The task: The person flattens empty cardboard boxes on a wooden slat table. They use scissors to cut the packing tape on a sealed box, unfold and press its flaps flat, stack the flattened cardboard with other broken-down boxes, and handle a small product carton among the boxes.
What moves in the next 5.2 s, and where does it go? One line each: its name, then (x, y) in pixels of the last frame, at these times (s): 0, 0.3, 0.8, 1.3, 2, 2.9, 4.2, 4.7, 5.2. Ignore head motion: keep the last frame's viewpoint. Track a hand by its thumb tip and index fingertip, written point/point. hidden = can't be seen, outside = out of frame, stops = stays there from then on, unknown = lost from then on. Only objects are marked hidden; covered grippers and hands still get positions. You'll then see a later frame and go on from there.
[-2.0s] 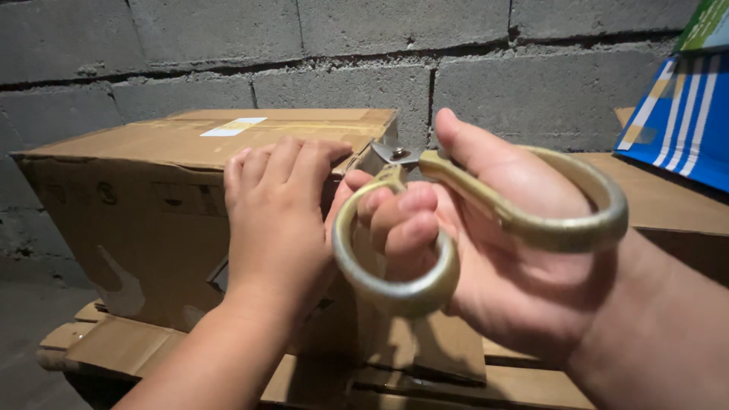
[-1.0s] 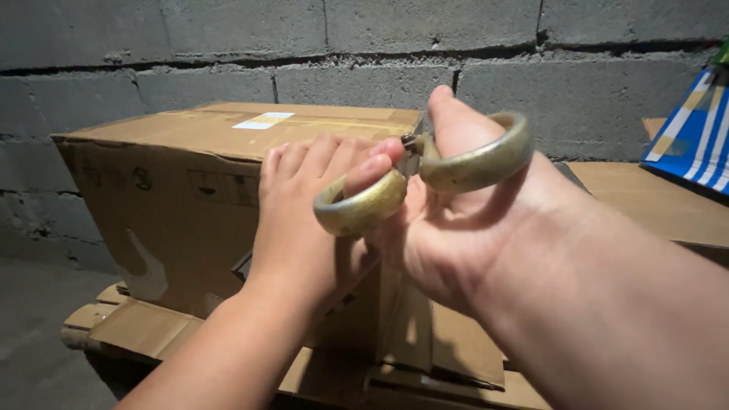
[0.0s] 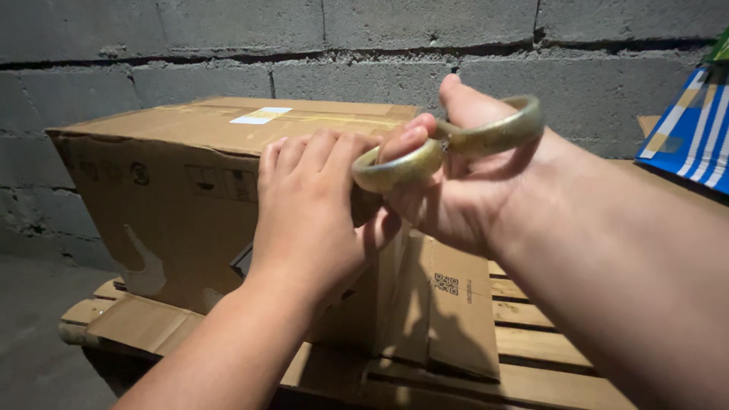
gold-handled scissors: (442, 139) (443, 140) (456, 145) (461, 140) (446, 127) (498, 136) (422, 153) (482, 153) (467, 175)
taped brown cardboard box with white label: (237, 205) (235, 206) (235, 201) (237, 198) (236, 203) (221, 201) (272, 206) (268, 181) (257, 187)
left hand: (391, 209)/(371, 147) (389, 208)/(370, 147) (387, 209)/(369, 147) (391, 206)/(369, 147) (388, 202)/(367, 143) (361, 199)/(340, 150) (302, 138)/(281, 145) (295, 154)/(312, 118) (285, 184)/(303, 131)
right hand: (460, 88)/(422, 126) (455, 80)/(423, 118) (488, 94)/(399, 160) (488, 89)/(404, 159) (463, 78)/(402, 140) (517, 78)/(504, 166) (406, 69)/(422, 172) (490, 86)/(548, 213) (481, 132)/(537, 258)

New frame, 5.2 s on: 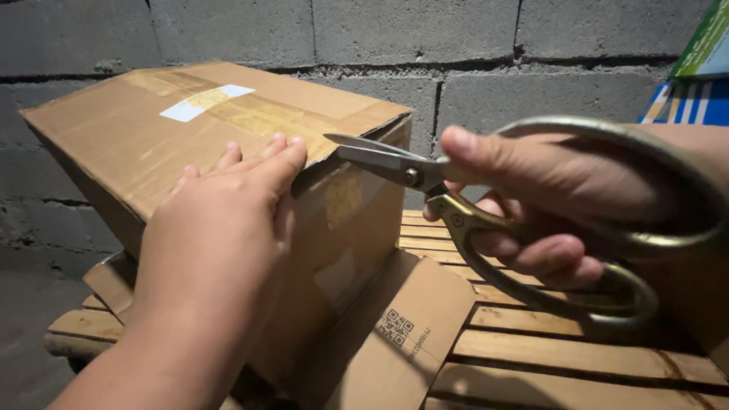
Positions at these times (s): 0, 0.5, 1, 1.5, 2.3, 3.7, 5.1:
gold-handled scissors: (444, 188) (440, 194) (437, 181) (413, 178) (463, 269) (401, 153) (576, 147)
taped brown cardboard box with white label: (251, 199) (245, 196) (236, 194) (220, 189) (312, 206) (308, 210) (326, 202)
left hand: (278, 196)/(294, 147) (283, 202)/(299, 144) (273, 203)/(290, 151) (262, 195)/(279, 146) (287, 211)/(305, 181) (294, 155)/(292, 167) (318, 165)/(313, 157)
right hand: (456, 149)/(507, 263) (443, 166)/(538, 237) (412, 162)/(517, 225) (372, 145)/(502, 235) (451, 229)/(454, 282) (355, 60)/(393, 184) outside/(510, 229)

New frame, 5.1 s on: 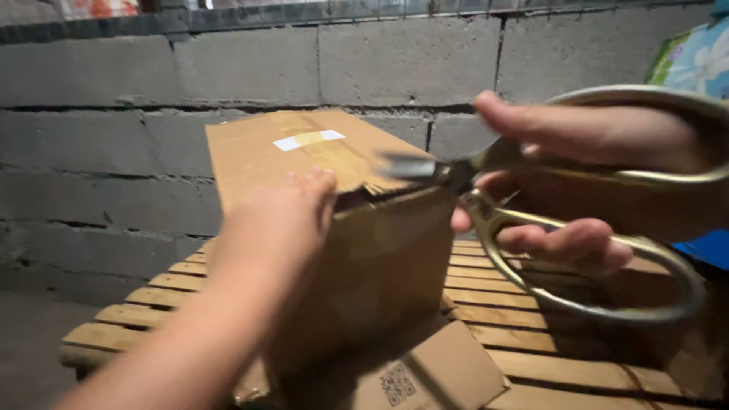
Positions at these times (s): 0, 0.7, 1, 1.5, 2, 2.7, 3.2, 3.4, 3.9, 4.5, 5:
gold-handled scissors: (484, 188) (451, 187) (429, 207) (422, 214) (421, 159) (473, 182) (420, 181) (455, 143) (465, 145) (475, 152) (463, 150)
taped brown cardboard box with white label: (330, 228) (343, 246) (343, 235) (365, 245) (358, 239) (351, 232) (359, 238) (368, 224) (287, 178) (307, 174) (306, 181)
left hand: (325, 199)/(320, 193) (310, 191)/(311, 182) (353, 219)/(349, 210) (304, 197)/(294, 211) (322, 204)/(305, 213) (313, 249)/(307, 257) (305, 223)/(294, 235) (251, 151)/(248, 165) (181, 100)/(193, 109) (152, 119)/(154, 126) (148, 127)/(155, 135)
right hand: (467, 95)/(453, 234) (446, 237)/(451, 161) (413, 245)/(452, 215) (399, 248)/(441, 232) (421, 204)/(457, 164) (423, 172)/(446, 214) (433, 182)/(429, 195) (432, 181)/(456, 153) (441, 169)/(464, 153) (465, 199)/(479, 151) (473, 189)/(479, 148)

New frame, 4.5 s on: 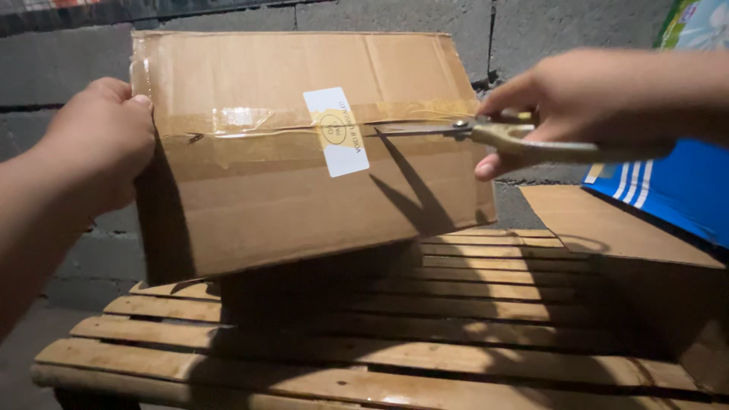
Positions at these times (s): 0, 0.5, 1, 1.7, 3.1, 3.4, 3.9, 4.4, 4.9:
gold-handled scissors: (490, 133) (477, 131) (456, 164) (386, 160) (490, 228) (481, 218) (483, 216) (473, 224) (476, 234)
taped brown cardboard box with white label: (310, 159) (308, 167) (309, 169) (311, 179) (326, 195) (325, 199) stops
left hand: (143, 99)/(146, 107) (139, 108)/(148, 117) (207, 115)/(212, 129) (347, 165)/(331, 190) (284, 147)/(299, 166) (289, 159)/(294, 192) (294, 156)/(309, 185) (308, 168)/(317, 208) (318, 172)/(330, 209)
right hand: (480, 184)/(493, 133) (488, 174)/(494, 130) (432, 224)/(481, 175) (394, 181)/(379, 162) (483, 184)/(467, 207) (481, 189)/(465, 208) (480, 197)/(458, 206) (482, 203)/(463, 221) (471, 215)/(453, 239)

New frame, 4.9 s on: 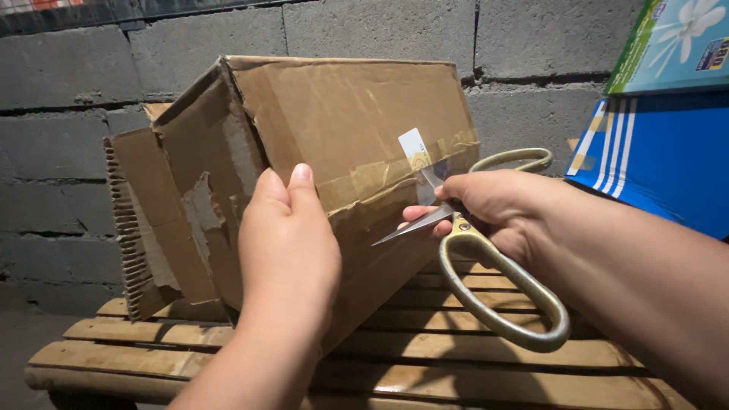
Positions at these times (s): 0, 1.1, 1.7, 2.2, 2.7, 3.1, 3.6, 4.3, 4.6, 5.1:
gold-handled scissors: (462, 225) (451, 263) (470, 273) (479, 286) (489, 292) (500, 257) (528, 205) (532, 196) (512, 197) (535, 150)
taped brown cardboard box with white label: (310, 199) (298, 198) (300, 200) (305, 198) (303, 192) (313, 171) (320, 184) (327, 188) (324, 189) (301, 168)
left hand: (300, 167)/(315, 204) (322, 167)/(337, 205) (334, 169)/(366, 165) (344, 160)/(376, 177) (279, 148)/(297, 176) (200, 123)/(227, 133) (171, 138)/(205, 135) (182, 145)/(215, 142) (197, 150)/(228, 151) (118, 91)/(151, 114)
right hand: (457, 206)/(441, 231) (439, 226)/(430, 257) (437, 218)/(422, 251) (439, 230)/(431, 259) (445, 234)/(435, 258) (466, 208)/(454, 238) (518, 174)/(495, 192) (521, 170)/(499, 188) (515, 181)/(496, 199) (503, 126)/(500, 150)

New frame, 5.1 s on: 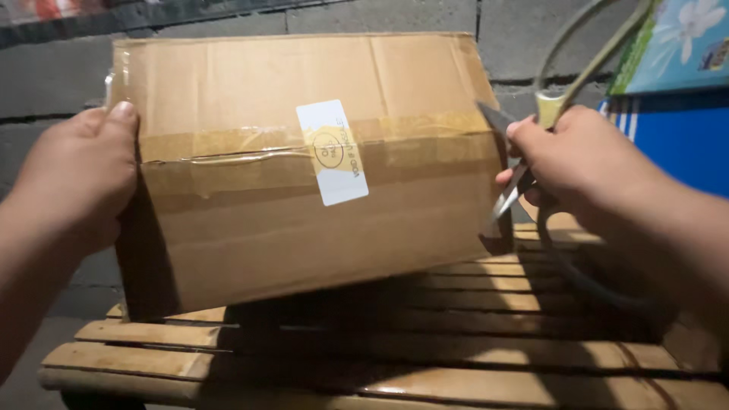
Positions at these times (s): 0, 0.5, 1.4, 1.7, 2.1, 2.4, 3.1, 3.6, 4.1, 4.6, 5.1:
gold-handled scissors: (541, 154) (476, 158) (449, 167) (453, 169) (445, 157) (436, 153) (456, 167) (445, 175) (512, 181) (591, 177) (439, 180)
taped brown cardboard box with white label: (308, 173) (309, 189) (320, 180) (318, 179) (313, 181) (314, 179) (312, 190) (319, 188) (312, 194) (313, 196) (319, 201)
left hand: (129, 102)/(161, 123) (157, 127)/(148, 147) (210, 121)/(170, 140) (206, 123)/(168, 140) (202, 126)/(158, 148) (203, 124)/(162, 144) (199, 134)/(155, 152) (205, 136)/(163, 154) (200, 143)/(162, 160) (196, 149)/(156, 171) (197, 154)/(157, 177)
right hand: (508, 130)/(505, 154) (470, 179)/(475, 167) (449, 190)/(469, 169) (467, 185)/(481, 165) (458, 179)/(475, 158) (450, 177)/(463, 158) (473, 192)/(477, 171) (467, 201)/(474, 180) (529, 202)/(536, 178) (610, 204)/(615, 190) (475, 221)/(478, 193)

